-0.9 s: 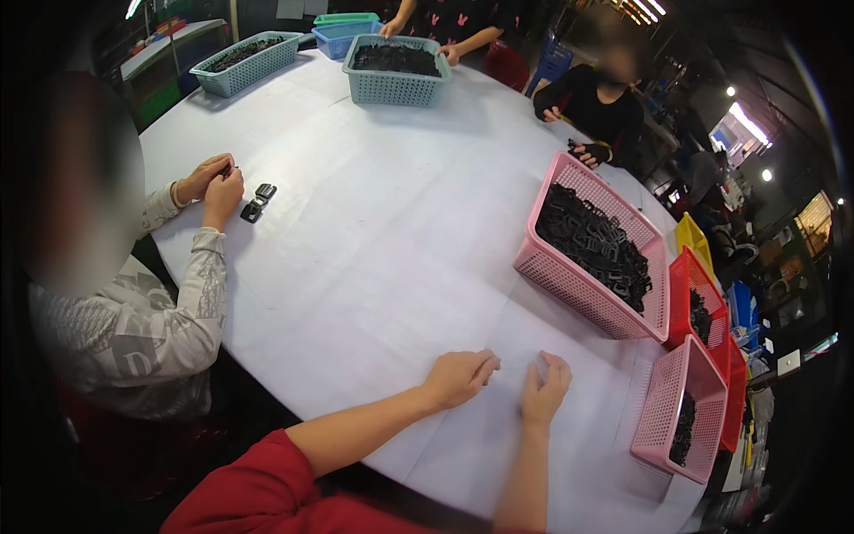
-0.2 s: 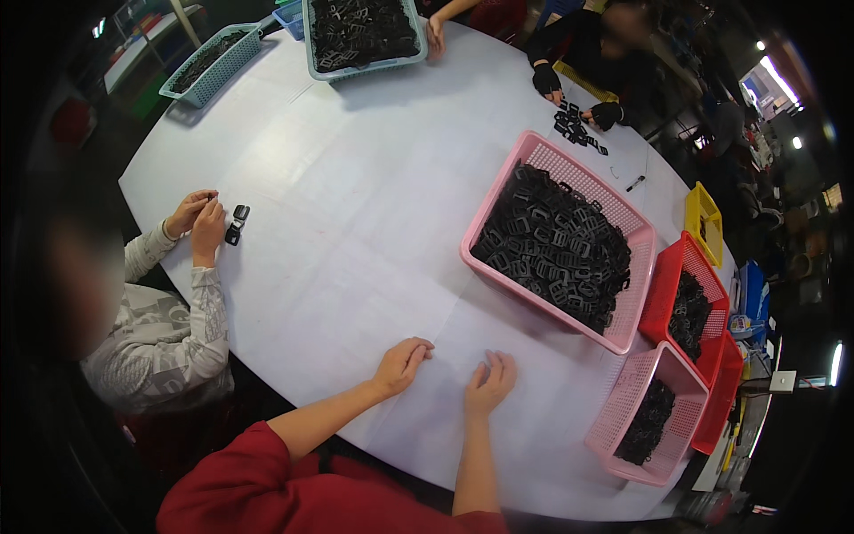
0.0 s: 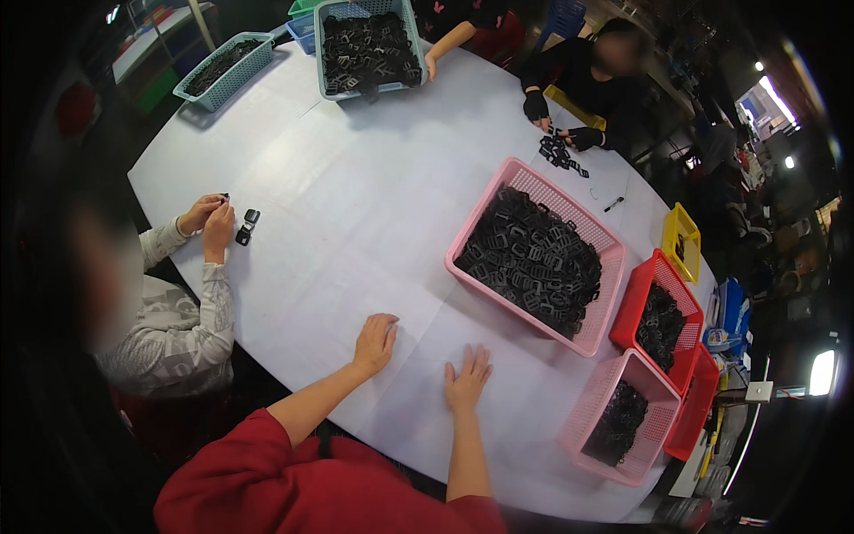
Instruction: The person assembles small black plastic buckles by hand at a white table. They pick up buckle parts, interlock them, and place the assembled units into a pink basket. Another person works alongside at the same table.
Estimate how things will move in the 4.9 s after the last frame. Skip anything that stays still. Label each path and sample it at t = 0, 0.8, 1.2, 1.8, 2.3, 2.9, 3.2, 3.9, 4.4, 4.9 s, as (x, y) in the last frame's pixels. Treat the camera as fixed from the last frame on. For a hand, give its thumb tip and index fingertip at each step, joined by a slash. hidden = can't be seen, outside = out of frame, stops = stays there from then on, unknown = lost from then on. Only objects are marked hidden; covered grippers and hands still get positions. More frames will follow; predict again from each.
black plastic buckle: hidden hidden (442, 329) (405, 286) (398, 270) stops
left hand: (393, 328)/(395, 318) (346, 242)/(326, 221) (327, 173)/(304, 168) (345, 158)/(336, 147) (363, 202)/(362, 181) (363, 240)/(360, 220) (362, 239)/(359, 219) (361, 237)/(358, 218) (362, 239)/(359, 220) (366, 242)/(361, 222)
right hand: (449, 366)/(468, 347) (438, 376)/(473, 348) (442, 387)/(476, 358) (388, 276)/(427, 252) (405, 211)/(412, 200) (409, 191)/(411, 187) (409, 192)/(409, 189) (420, 195)/(421, 193) (418, 191)/(424, 193) (415, 203)/(421, 204)

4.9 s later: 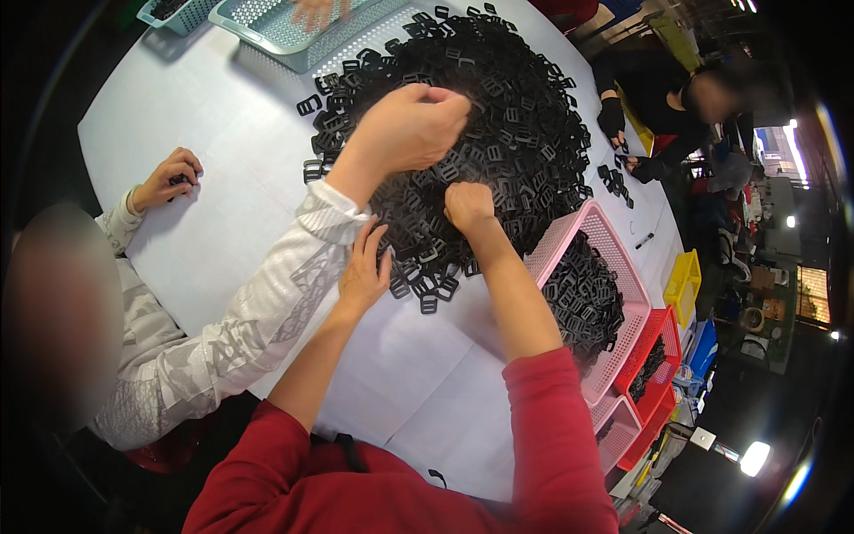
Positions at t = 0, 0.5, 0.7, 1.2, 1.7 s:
thin black plastic scrap: hidden hidden hidden (505, 157) (418, 359)
left hand: (388, 254)/(384, 228) (384, 255)/(381, 227) (383, 254)/(380, 226) (386, 247)/(382, 224) (378, 299)/(389, 287)
right hand: (451, 203)/(456, 204) (443, 209)/(444, 212) (449, 206)/(451, 206) (506, 156)/(510, 163) (423, 364)/(425, 361)

